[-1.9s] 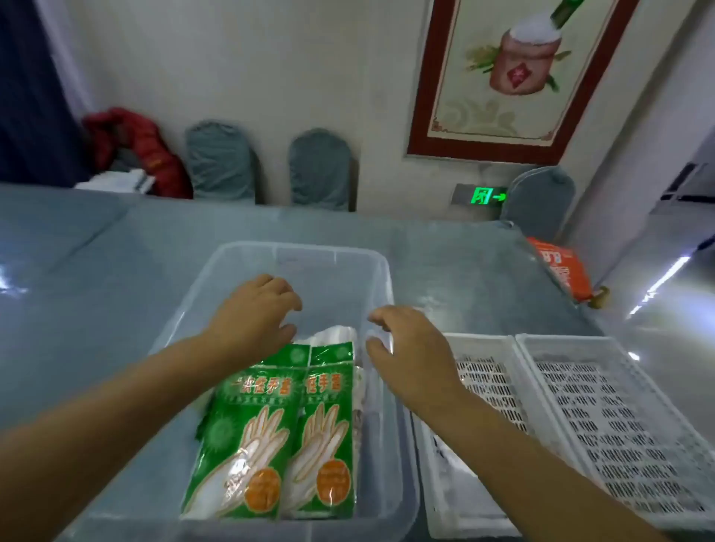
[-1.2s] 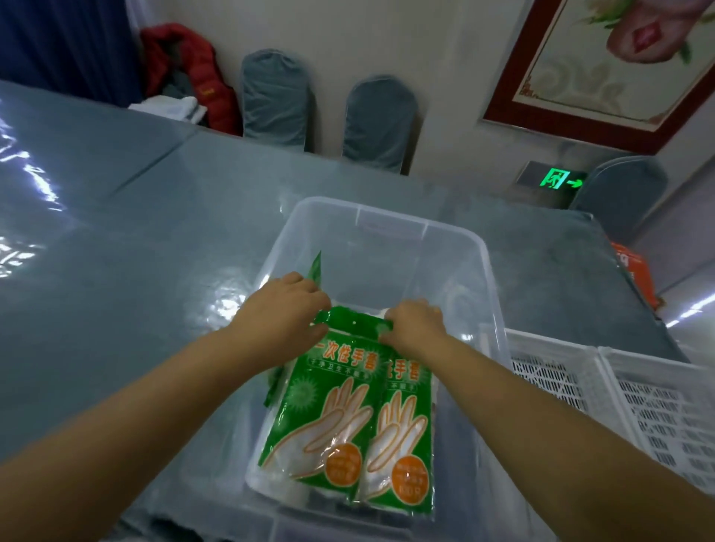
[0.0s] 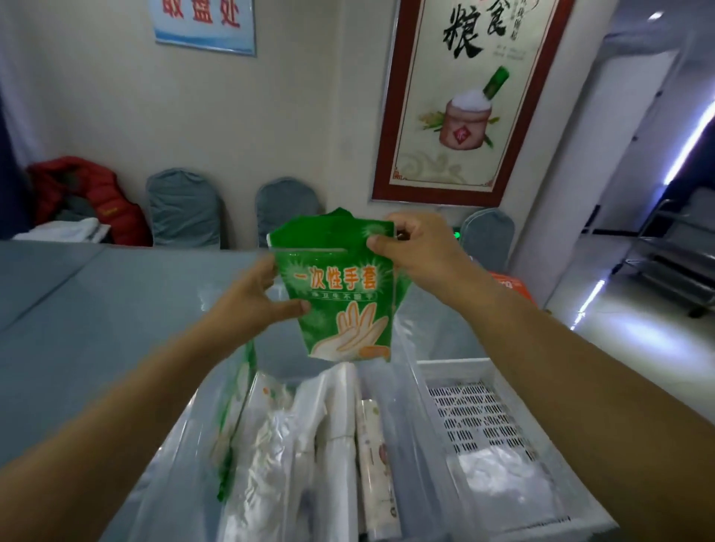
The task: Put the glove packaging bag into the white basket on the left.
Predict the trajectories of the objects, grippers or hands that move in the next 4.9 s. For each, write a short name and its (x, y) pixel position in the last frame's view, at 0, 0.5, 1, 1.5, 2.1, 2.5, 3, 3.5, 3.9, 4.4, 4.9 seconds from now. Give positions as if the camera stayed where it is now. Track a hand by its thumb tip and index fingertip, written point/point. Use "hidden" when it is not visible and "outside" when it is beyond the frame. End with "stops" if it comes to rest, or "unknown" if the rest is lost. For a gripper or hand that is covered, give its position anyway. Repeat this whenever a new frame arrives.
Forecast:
green disposable glove packets: (338, 286) (436, 258) (552, 289) (545, 337) (549, 341) (526, 359) (501, 354) (509, 352) (513, 354) (521, 345) (528, 343)
left hand: (311, 310)/(307, 262) (408, 280)/(399, 262) (508, 314)/(497, 302) (508, 449)/(486, 423) (498, 399)/(469, 361) (471, 397)/(442, 355) (458, 405)/(451, 365) (461, 376)/(449, 342) (467, 383)/(460, 348) (488, 399)/(454, 356) (490, 392)/(453, 355)
right hand: (369, 241)/(369, 245) (450, 252)/(466, 240) (527, 297)/(529, 307) (524, 348)/(532, 337) (520, 360)/(524, 347) (480, 376)/(468, 358) (469, 380)/(462, 352) (475, 406)/(470, 363) (483, 359)/(477, 353) (485, 361)/(477, 346) (489, 405)/(472, 361)

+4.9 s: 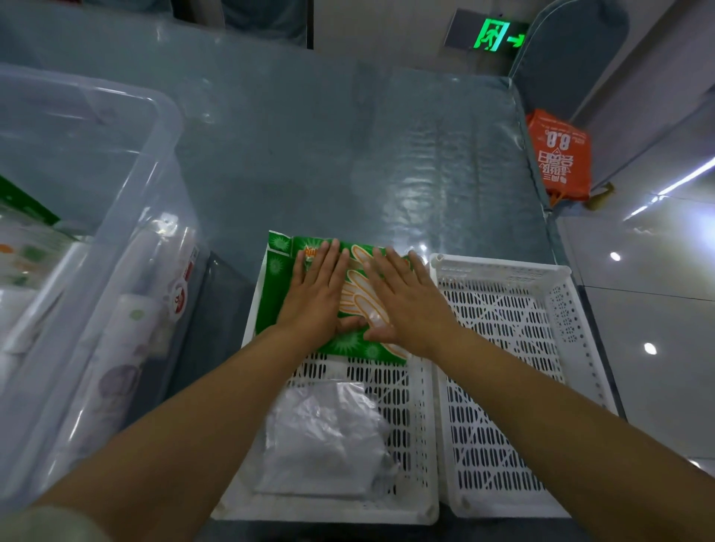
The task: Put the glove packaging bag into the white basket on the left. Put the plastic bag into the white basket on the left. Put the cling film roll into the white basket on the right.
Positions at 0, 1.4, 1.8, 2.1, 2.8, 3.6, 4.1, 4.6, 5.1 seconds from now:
green disposable glove packets: (341, 300) (331, 319) stops
small crumpled translucent plastic bag: (324, 438) (329, 439) (347, 282) (322, 320) (333, 294) (337, 290) (339, 296) stops
left hand: (370, 316)/(342, 246) (315, 454)/(322, 395) (300, 318)/(289, 314) (312, 324)/(309, 313) (322, 317)/(318, 260) (340, 321)/(338, 263) (249, 237)/(260, 192) outside outside
right hand: (364, 331)/(368, 262) (349, 448)/(359, 445) (370, 312)/(378, 291) (327, 364)/(342, 329) (341, 299)/(345, 265) (342, 320)/(355, 268) (325, 247)/(309, 221) outside outside

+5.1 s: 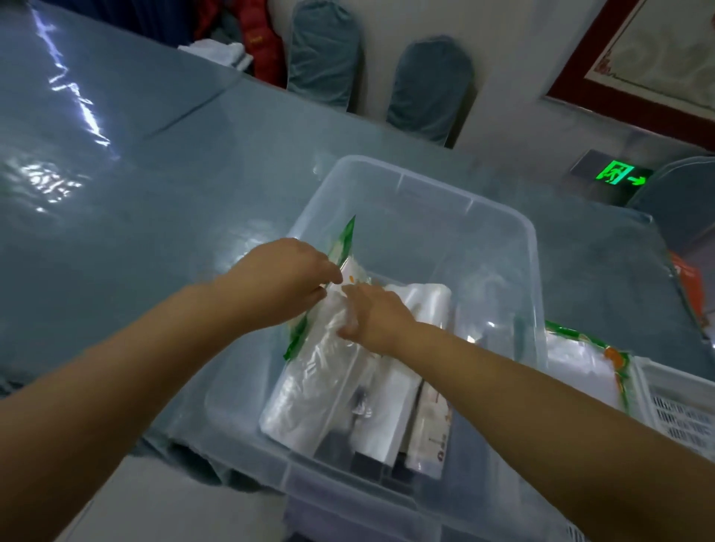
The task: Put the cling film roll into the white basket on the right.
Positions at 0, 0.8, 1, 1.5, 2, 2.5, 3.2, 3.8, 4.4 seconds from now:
long white rubber-banded plastic bundle: (366, 363) (390, 325) (387, 336) (407, 301) (587, 224) outside outside outside outside
left hand: (329, 282)/(348, 272) (348, 290)/(361, 278) (361, 285)/(372, 273) (390, 253)/(388, 230) (608, 229)/(611, 221) outside outside outside (575, 297)/(573, 276)
right hand: (336, 330)/(346, 296) (408, 302)/(419, 302) (384, 298)/(393, 308) (427, 239)/(436, 244) (649, 204)/(637, 214) outside outside outside (649, 310)/(639, 301)

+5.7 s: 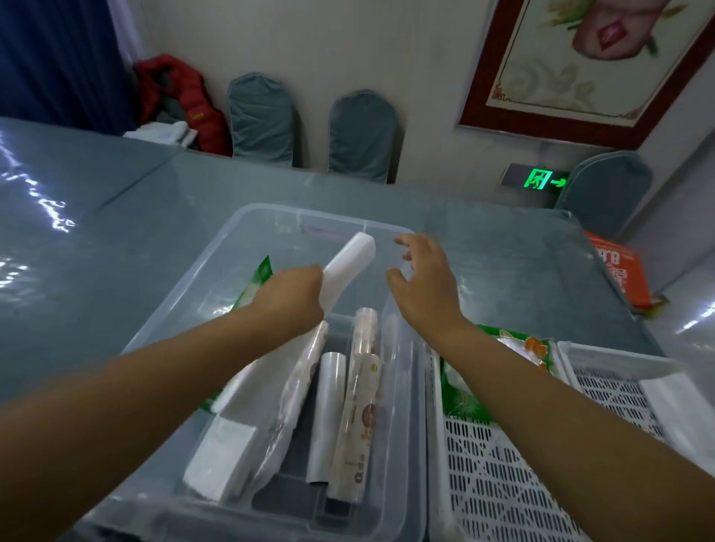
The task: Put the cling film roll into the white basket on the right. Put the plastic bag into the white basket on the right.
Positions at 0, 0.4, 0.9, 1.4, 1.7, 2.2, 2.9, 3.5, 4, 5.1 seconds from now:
long white rubber-banded plastic bundle: (318, 293) (476, 207) outside outside outside outside outside stops
folded stack of shiny clear plastic bags: (246, 419) (246, 419) (246, 419) (246, 419) (246, 419) (246, 419) (246, 419) (246, 419) (241, 409) (261, 308)
left hand: (312, 304)/(313, 286) (451, 228)/(464, 190) outside outside/(713, 432) outside/(700, 435) outside/(714, 447) (638, 381)/(633, 343) (290, 312)/(292, 284) (201, 340)/(217, 313) (293, 295)/(286, 276)
right hand: (391, 268)/(392, 242) (492, 231)/(521, 220) (698, 349)/outside outside outside outside (692, 383)/(676, 367) (372, 293)/(362, 294) (266, 361)/(281, 346) (301, 253)/(310, 240)

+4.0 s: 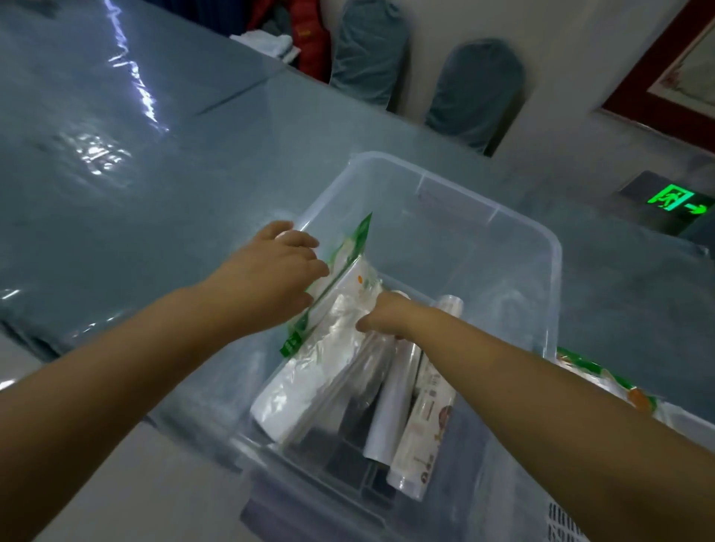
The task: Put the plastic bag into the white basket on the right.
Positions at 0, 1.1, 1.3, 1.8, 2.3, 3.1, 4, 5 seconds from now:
folded stack of shiny clear plastic bags: (318, 367) (423, 303) (528, 302) outside outside outside outside outside
left hand: (311, 295)/(330, 270) (447, 287)/(436, 260) (515, 270)/(503, 256) outside outside outside outside outside
right hand: (354, 328)/(367, 315) (465, 239)/(478, 225) (574, 200)/(591, 200) outside outside outside outside outside

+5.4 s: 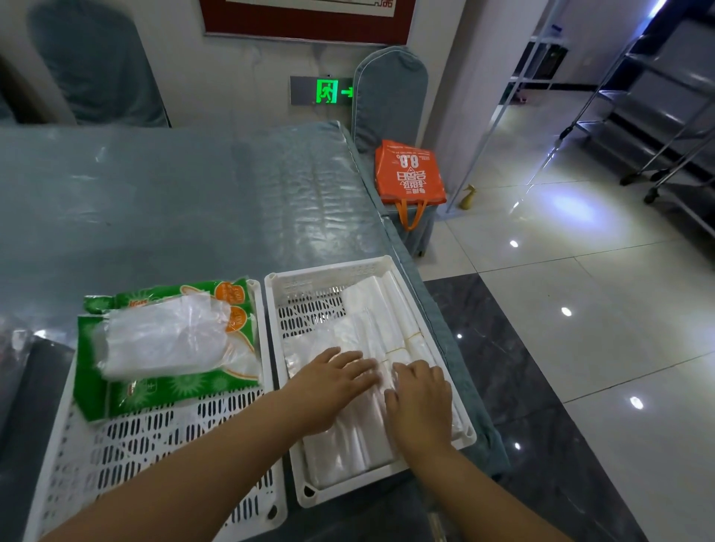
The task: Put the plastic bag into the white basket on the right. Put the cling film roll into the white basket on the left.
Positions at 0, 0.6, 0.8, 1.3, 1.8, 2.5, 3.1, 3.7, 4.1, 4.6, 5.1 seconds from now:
short cling film roll with printed label: outside outside outside outside outside outside outside outside outside (58, 333) (136, 466)
left hand: (336, 394)/(384, 364) (343, 352)/(342, 304) (336, 357)/(337, 313) (225, 290)/(237, 251) outside outside outside outside outside outside outside
right hand: (384, 386)/(390, 366) (385, 382)/(384, 361) (386, 380)/(385, 363) (311, 288)/(302, 275) outside outside outside outside outside (37, 345)/(86, 285) (131, 508)/(143, 464)

